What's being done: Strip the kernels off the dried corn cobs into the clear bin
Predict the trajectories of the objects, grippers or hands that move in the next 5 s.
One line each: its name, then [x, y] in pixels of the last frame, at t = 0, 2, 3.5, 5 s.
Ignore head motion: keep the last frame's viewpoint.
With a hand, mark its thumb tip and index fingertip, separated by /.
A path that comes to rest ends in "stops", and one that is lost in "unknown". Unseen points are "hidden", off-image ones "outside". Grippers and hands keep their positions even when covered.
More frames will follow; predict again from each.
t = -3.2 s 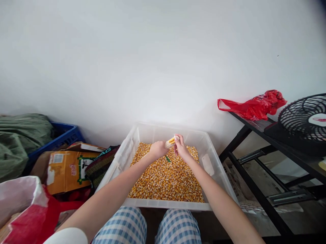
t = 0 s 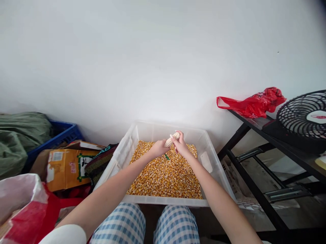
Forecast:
small green tool: [167, 157] [167, 157] hidden [147, 124]
left hand: [169, 148]/[169, 146] [96, 197]/[99, 183] [167, 157]/[171, 156] [146, 126]/[146, 127]
right hand: [172, 137]/[176, 132] [171, 149]/[168, 148] unknown

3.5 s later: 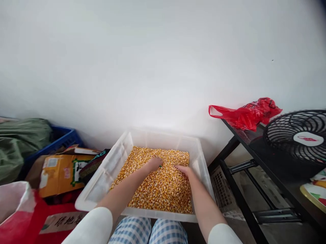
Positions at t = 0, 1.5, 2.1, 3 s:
small green tool: hidden [139, 134] [139, 136] [144, 145]
left hand: [158, 166]/[163, 165] [136, 136]/[137, 136] [137, 137]/[137, 138] [142, 146]/[144, 147]

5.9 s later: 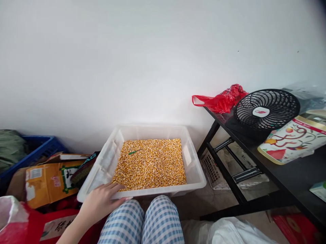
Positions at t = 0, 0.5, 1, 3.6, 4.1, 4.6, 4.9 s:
long yellow corn cob: hidden hidden [192, 189] [135, 156] [137, 154] stops
short yellow corn cob: hidden hidden hidden hidden [198, 164] [193, 157] [188, 158]
pale strip of corn husk: hidden hidden hidden hidden [201, 145] [198, 143] [194, 141]
left hand: [126, 197]/[125, 189] [125, 200]/[123, 192] [150, 220]/[152, 179] [129, 167]/[129, 165] [157, 157]/[160, 153] [168, 185]/[176, 180] [168, 173]/[174, 168]

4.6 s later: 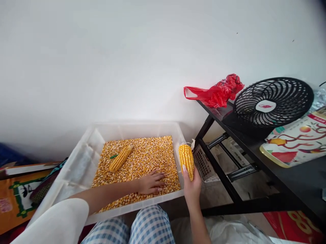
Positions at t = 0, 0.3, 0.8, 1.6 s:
short yellow corn cob: [186, 161] [182, 162] [152, 178] [116, 185]
pale strip of corn husk: [193, 144] [188, 142] [156, 153] [60, 182]
left hand: [159, 193]/[168, 186] [159, 179]/[165, 172] [154, 163]/[153, 169] [67, 184]/[73, 193]
right hand: [185, 170]/[187, 165] [180, 172]/[186, 162] [154, 188]/[160, 168] [115, 188]/[112, 178]

